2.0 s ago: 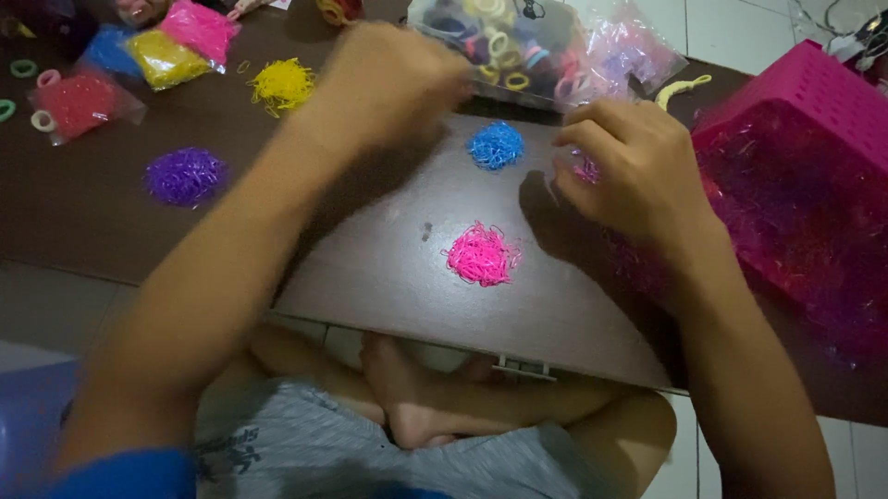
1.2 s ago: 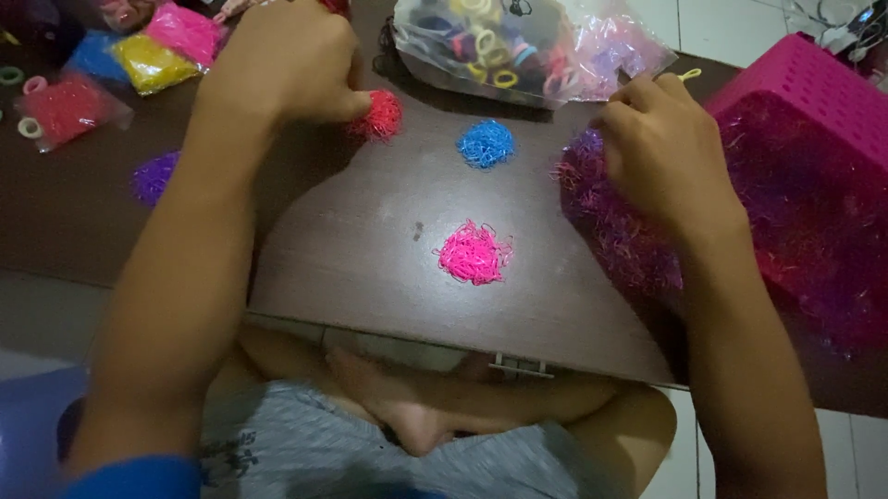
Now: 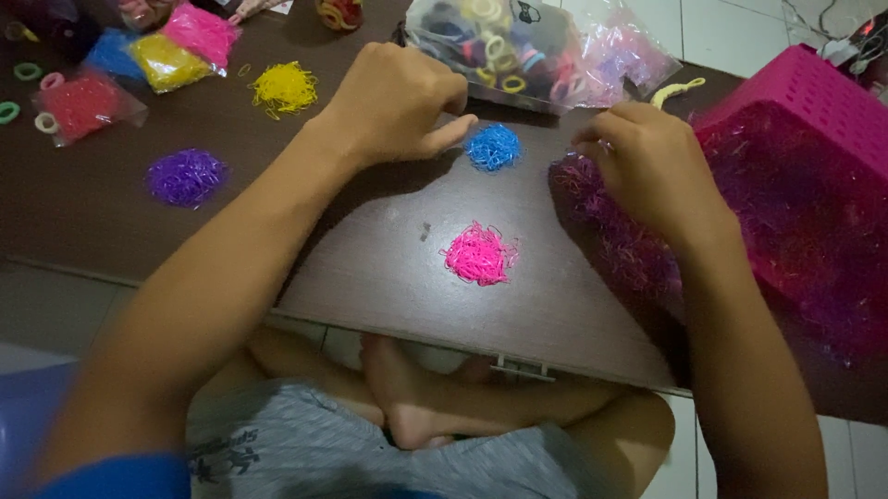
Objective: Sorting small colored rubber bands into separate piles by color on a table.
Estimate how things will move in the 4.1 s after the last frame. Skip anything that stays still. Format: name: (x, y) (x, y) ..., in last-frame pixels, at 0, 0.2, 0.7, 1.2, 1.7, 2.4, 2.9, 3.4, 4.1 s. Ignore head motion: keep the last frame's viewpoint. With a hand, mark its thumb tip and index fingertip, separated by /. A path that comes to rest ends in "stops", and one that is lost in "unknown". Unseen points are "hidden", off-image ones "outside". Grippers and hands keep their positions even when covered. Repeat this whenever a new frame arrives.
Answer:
right hand: (585, 147)/(583, 141) (586, 162)/(577, 153) (559, 190)/(549, 182) (541, 206)/(538, 193) (540, 145)/(530, 132) (557, 177)/(549, 161) (629, 176)/(594, 174) (589, 177)/(583, 158) (586, 179)/(584, 159)

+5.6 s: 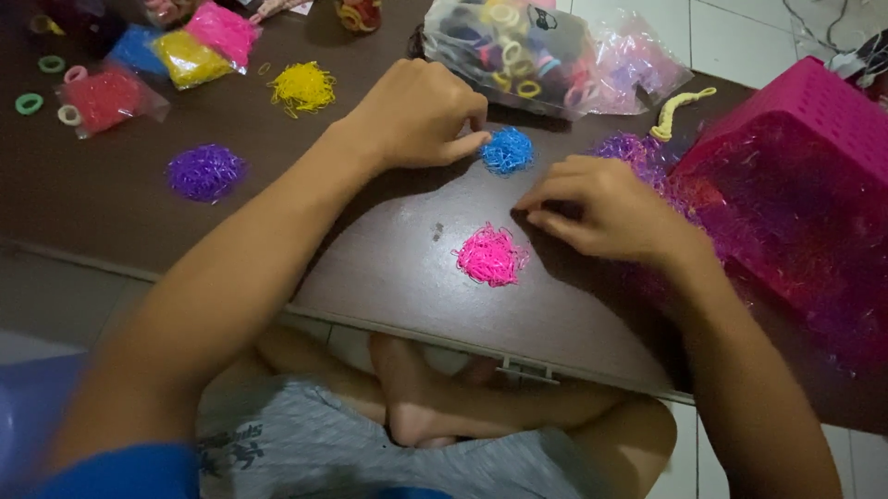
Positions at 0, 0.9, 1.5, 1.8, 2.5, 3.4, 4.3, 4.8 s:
left hand: (480, 136)/(465, 126) (481, 130)/(464, 123) (477, 133)/(465, 124) (481, 130)/(466, 125) (532, 156)/(527, 151) (131, 125)/(141, 136) (120, 471)/(119, 402) unknown
right hand: (542, 224)/(525, 210) (612, 153)/(600, 134) (588, 144)/(593, 143) (597, 148)/(601, 141) (548, 157)/(544, 154) (546, 164)/(553, 148) (503, 200)/(507, 200) (476, 205)/(485, 221)

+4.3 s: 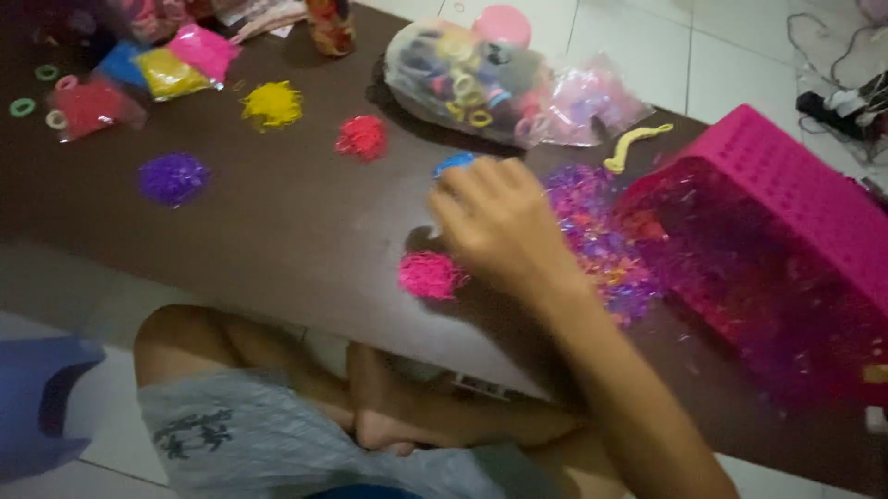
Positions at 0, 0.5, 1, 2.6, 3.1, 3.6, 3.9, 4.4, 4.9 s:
right hand: (443, 195)/(445, 195) (404, 199)/(420, 216) (413, 172)/(427, 176) unknown

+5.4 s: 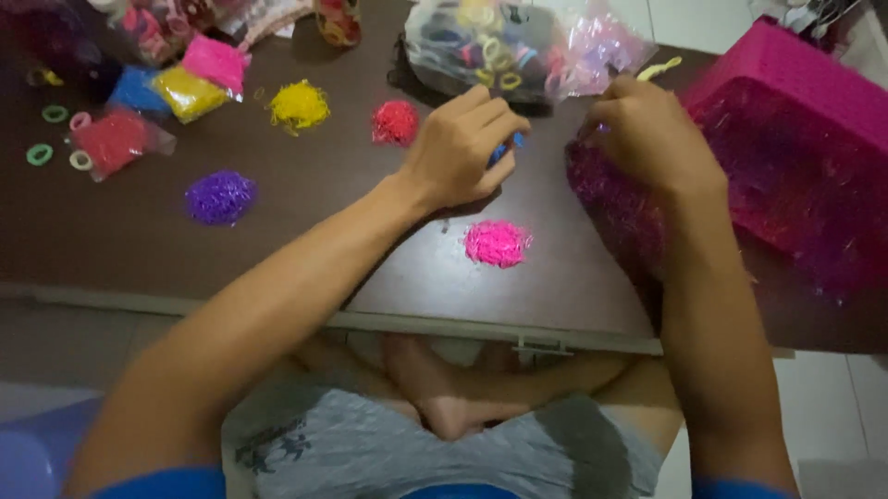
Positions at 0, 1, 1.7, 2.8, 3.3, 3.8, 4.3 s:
small yellow rubber band: hidden hidden hidden (563, 117) (522, 113) hidden hidden
left hand: (511, 140)/(523, 127) (513, 143)/(519, 130) (510, 147)/(521, 132) (518, 147)/(518, 136) (517, 131)/(513, 119) (321, 32)/(310, 20) (278, 76)/(253, 59)
right hand: (599, 135)/(587, 125) (590, 144)/(605, 139) (610, 140)/(600, 119) (568, 124)/(576, 115) (535, 119)/(527, 98) (532, 117)/(535, 83) (575, 95)/(568, 87)

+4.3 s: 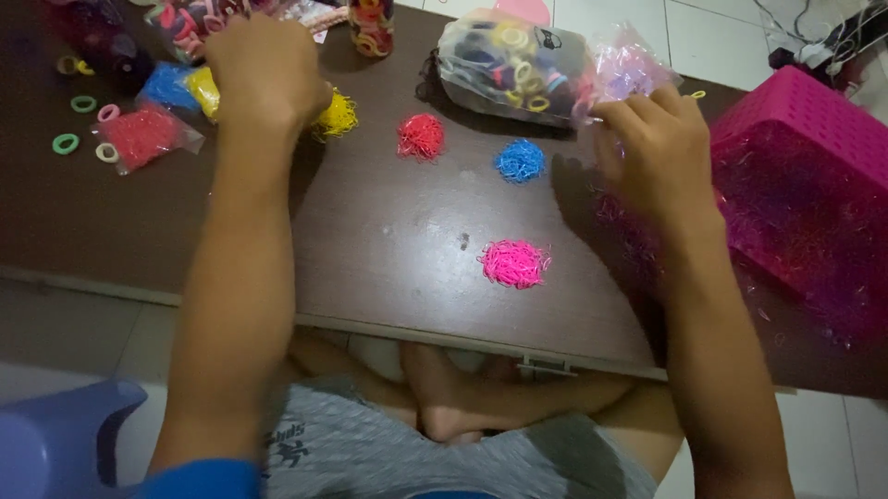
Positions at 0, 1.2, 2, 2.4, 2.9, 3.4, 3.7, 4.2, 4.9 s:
small red rubber band: hidden hidden hidden hidden hidden hidden hidden (553, 148) (540, 131)
left hand: (307, 80)/(284, 62) (535, 141)/(537, 133) (536, 145)/(536, 137) (534, 145)/(536, 136) (532, 142)/(534, 135) (533, 144)/(535, 137) (534, 145)/(535, 136) (547, 163)/(539, 146) (534, 130)/(526, 128)
right hand: (601, 119)/(595, 112) (623, 151)/(607, 144) (614, 184)/(613, 177) (615, 174)/(617, 163) (619, 184)/(614, 173) (620, 175)/(616, 155) (617, 170)/(610, 142) (556, 155)/(562, 145) (563, 152)/(561, 124)

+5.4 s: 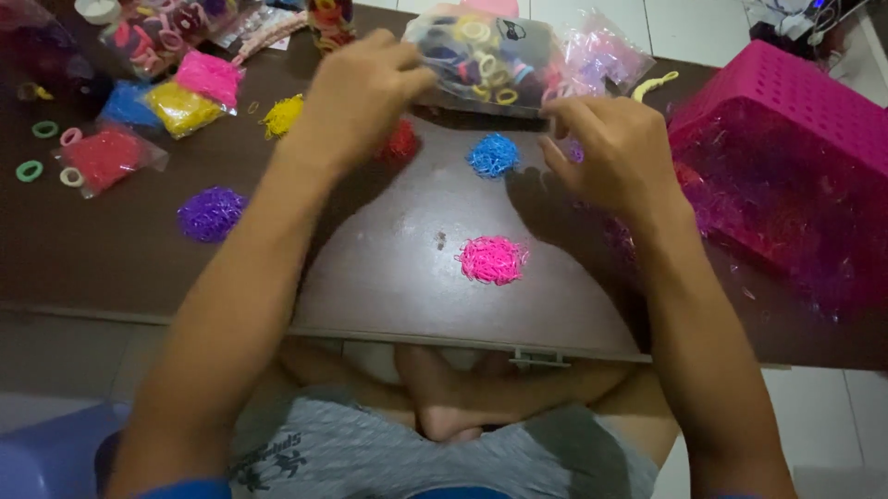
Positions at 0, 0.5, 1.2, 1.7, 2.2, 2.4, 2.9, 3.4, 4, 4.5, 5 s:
small pink rubber band: hidden hidden hidden hidden hidden (542, 167) (547, 180) (555, 194) (555, 197) (553, 195) (533, 170)
left hand: (416, 83)/(422, 83) (379, 108)/(383, 112) (409, 105)/(396, 91) (414, 107)/(399, 86) (415, 106)/(402, 85) (431, 96)/(429, 79) (520, 160)/(509, 157) (512, 158)/(506, 151) (510, 158)/(504, 149) (508, 158)/(503, 151) (519, 171)/(519, 156)
right hand: (554, 131)/(550, 111) (564, 126)/(555, 119) (576, 164)/(573, 147) (580, 179)/(577, 159) (574, 171)/(578, 162) (550, 167)/(557, 163) (551, 170)/(552, 168) (583, 172)/(570, 164) (581, 208)/(572, 193) (579, 207)/(575, 195) (549, 176)/(549, 164)

